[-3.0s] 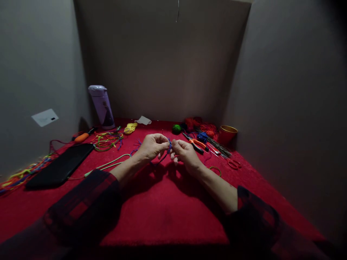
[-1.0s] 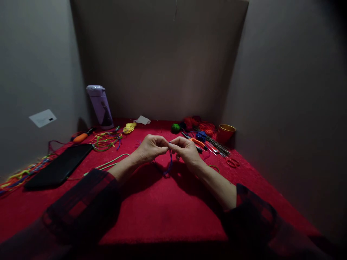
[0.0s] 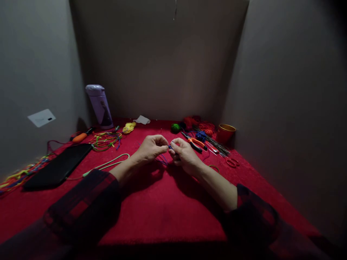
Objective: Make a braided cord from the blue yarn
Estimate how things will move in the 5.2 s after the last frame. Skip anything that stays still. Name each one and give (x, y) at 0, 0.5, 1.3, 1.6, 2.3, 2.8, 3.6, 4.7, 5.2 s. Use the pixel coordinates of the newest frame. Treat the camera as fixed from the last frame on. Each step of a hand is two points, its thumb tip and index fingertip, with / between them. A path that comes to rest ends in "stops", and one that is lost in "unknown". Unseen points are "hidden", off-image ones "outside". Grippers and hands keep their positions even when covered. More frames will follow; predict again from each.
blue yarn cord: (164, 160) (163, 158) (162, 158) (154, 156) (156, 154) (156, 153) (155, 154) (153, 163) (164, 159)
left hand: (170, 147)/(168, 147) (169, 146)/(167, 145) (165, 144)/(162, 139) (159, 131)/(158, 128) (160, 130)/(159, 127) (160, 129)/(159, 127) (160, 131)/(161, 130) (163, 139)/(165, 140) (159, 142)/(162, 143)
right hand: (169, 142)/(174, 145) (169, 144)/(173, 146) (166, 144)/(168, 146) (161, 131)/(162, 134) (163, 129)/(161, 132) (163, 128)/(161, 132) (163, 132)/(162, 134) (151, 178)/(152, 189) (163, 133)/(161, 130)

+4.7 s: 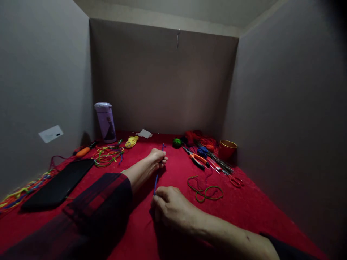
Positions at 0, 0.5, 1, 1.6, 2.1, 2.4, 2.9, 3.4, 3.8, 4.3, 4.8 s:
blue yarn cord: (156, 181) (167, 176) (168, 177) (168, 178) (167, 177) (171, 178) (166, 204) (166, 217) (162, 208) (156, 217) (163, 215)
left hand: (166, 154)/(168, 156) (162, 157)/(165, 159) (161, 159)/(164, 162) (159, 159)/(162, 161) (163, 160)/(167, 163) (175, 185)/(180, 190) unknown
right hand: (155, 199)/(155, 212) (165, 147)/(164, 145) (167, 146)/(166, 148) (166, 145)/(165, 146) (168, 140)/(167, 143) (172, 151)/(171, 157) (164, 177)/(162, 179) (161, 186)/(159, 190) (160, 186)/(157, 191) (162, 189)/(157, 193) (158, 188)/(156, 196)

